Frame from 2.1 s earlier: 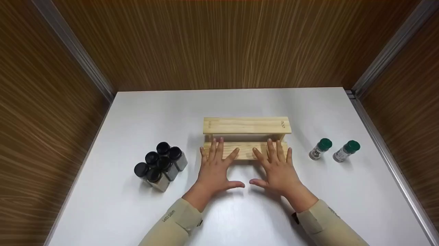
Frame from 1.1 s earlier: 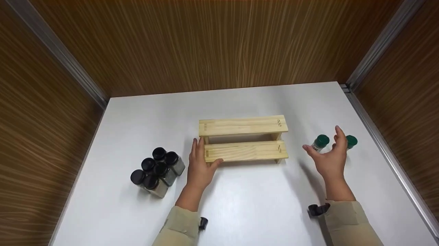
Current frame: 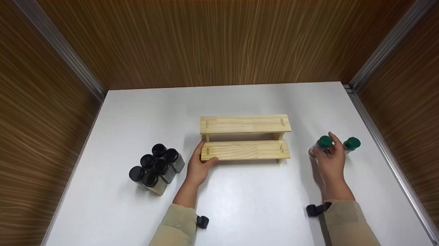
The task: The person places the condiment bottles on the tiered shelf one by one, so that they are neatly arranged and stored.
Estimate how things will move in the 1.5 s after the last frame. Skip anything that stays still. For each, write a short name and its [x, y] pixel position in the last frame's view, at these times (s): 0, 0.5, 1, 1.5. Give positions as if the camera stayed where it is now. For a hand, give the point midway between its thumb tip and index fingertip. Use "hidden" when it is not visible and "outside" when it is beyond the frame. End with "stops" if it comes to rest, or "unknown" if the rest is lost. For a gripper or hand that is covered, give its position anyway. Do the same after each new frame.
green-capped spice shaker: [320, 146] [318, 146] [315, 143] [313, 134]
right hand: [326, 139] [325, 141] [321, 138] [319, 128]

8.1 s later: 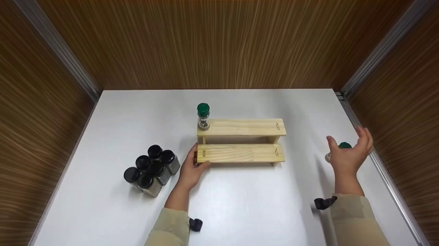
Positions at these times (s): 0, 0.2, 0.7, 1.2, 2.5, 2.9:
green-capped spice shaker: [340, 150] [340, 150] [340, 150] [337, 152] [311, 139] [304, 130]
right hand: [345, 129] [351, 134] [344, 143] [343, 146] [316, 131] [311, 124]

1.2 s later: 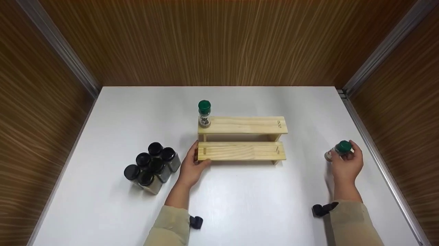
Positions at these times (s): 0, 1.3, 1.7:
green-capped spice shaker: [339, 150] [313, 137] [306, 128]
right hand: [345, 145] [318, 129] [313, 122]

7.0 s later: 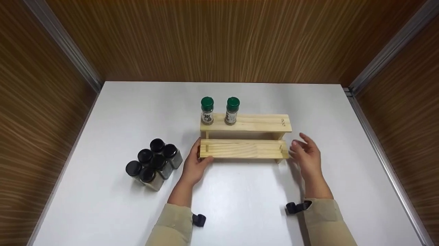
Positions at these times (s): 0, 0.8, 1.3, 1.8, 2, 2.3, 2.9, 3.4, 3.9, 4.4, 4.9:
left hand: [210, 146] [209, 145] [209, 148] [204, 157] [186, 162] [166, 166] [161, 172] [162, 173] [163, 175] [160, 175] [158, 166]
right hand: [301, 135] [284, 143] stops

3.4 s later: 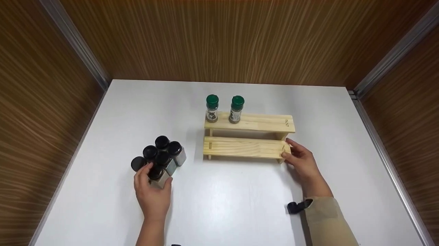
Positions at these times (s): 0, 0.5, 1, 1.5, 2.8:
black-capped jar of brown spice: [159, 177] [161, 177] [157, 176] [155, 167] [193, 131]
left hand: [166, 169] [167, 171] [164, 171] [163, 162] [202, 127]

